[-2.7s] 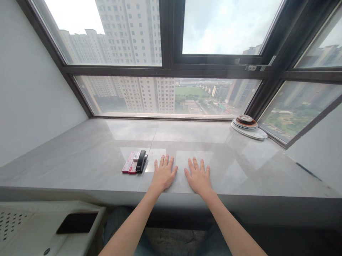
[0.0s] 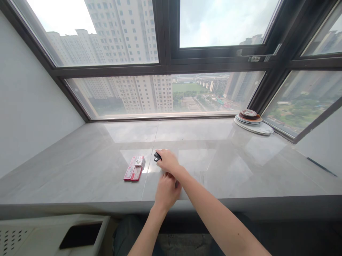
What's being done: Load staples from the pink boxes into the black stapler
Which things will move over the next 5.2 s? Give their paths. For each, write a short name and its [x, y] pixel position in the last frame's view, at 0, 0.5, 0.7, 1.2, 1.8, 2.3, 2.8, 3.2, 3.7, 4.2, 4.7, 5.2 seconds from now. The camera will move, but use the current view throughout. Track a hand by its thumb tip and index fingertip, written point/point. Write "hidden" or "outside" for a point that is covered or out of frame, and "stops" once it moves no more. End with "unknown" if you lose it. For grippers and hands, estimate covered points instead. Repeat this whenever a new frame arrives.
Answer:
black stapler: [158, 156] [181, 162] [187, 163] [194, 163] [194, 163] [194, 163] [194, 163] [194, 163] [194, 163] [195, 164] [194, 170] [190, 173]
pink staple box: [136, 174] [136, 174] [136, 174] [138, 172] [189, 176] [183, 178] [191, 178] [188, 180] [191, 180] [188, 184] stops
left hand: [178, 180]/[181, 174] [183, 179]/[184, 168] [182, 177]/[182, 166] [150, 178]/[144, 170] [184, 181]/[185, 167] [182, 181]/[183, 167] [182, 181]/[180, 166] [180, 177]/[182, 175] [184, 177]/[184, 179] [183, 173]/[181, 168] [183, 177]/[182, 172] [182, 175]/[185, 174]
right hand: [160, 161]/[157, 153] [179, 160]/[179, 158] [199, 151]/[196, 151] [214, 170]/[212, 165] [194, 174]/[198, 181] [188, 175]/[188, 177] [198, 175]/[197, 174] [193, 184]/[191, 176] [190, 184]/[189, 178] [189, 176]/[187, 174] [187, 172]/[184, 172] [192, 171]/[191, 173]

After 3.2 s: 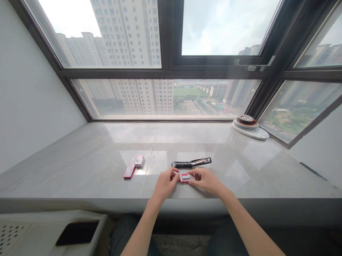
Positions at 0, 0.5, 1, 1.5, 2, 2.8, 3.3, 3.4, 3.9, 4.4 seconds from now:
black stapler: [191, 164] [191, 164] [193, 163] [192, 169] [188, 172] [193, 169] [197, 165] [196, 167] [193, 168] [193, 169]
right hand: [190, 181]/[189, 175] [188, 181]/[187, 176] [187, 174]/[185, 173] [185, 171]/[182, 171] [189, 169]/[189, 172] [186, 170]/[187, 173] [184, 167]/[185, 170] [185, 166]/[186, 170] [185, 167]/[186, 173] [208, 170]/[208, 165]

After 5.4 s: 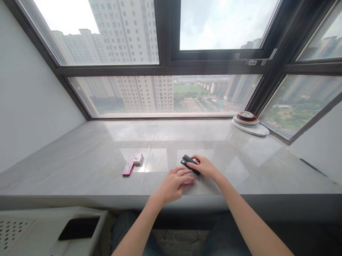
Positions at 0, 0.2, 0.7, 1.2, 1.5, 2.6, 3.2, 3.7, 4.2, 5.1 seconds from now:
pink staple box: [188, 182] [174, 175] [181, 173] [179, 173] [179, 173] [179, 173] hidden hidden [180, 179] hidden
pink staple box: [128, 169] [128, 169] [128, 169] [137, 174] [160, 175] [180, 173] hidden hidden [180, 179] hidden
pink staple box: [132, 159] [132, 159] [132, 159] [132, 159] [132, 159] [133, 170] [181, 171] [181, 172] [180, 171] [185, 170]
small white patterned box: [138, 159] [138, 159] [138, 159] [138, 159] [138, 159] [138, 159] [138, 159] [138, 159] [141, 158] [183, 159]
left hand: [178, 184]/[193, 177] [172, 182]/[179, 170] [180, 180]/[181, 163] [140, 175]/[136, 166] [162, 182]/[160, 170] [136, 173]/[135, 163] [189, 182]/[185, 165] [190, 184]/[184, 166] [144, 155]/[141, 155] [182, 159]/[184, 158]
right hand: [190, 164]/[191, 162] [193, 164]/[192, 165] [190, 167]/[189, 164] [188, 168]/[190, 163] [187, 169]/[188, 165] [187, 168]/[188, 165] [188, 168]/[187, 166] [189, 168]/[186, 166] [183, 183]/[188, 168] [186, 181]/[187, 169]

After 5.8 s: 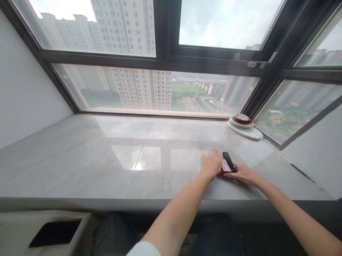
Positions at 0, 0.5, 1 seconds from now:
left hand: [222, 155]/[218, 154] [180, 166]/[182, 160] [161, 171]/[161, 159]
right hand: [225, 173]/[226, 171] [213, 171]/[210, 163] [181, 169]/[183, 157]

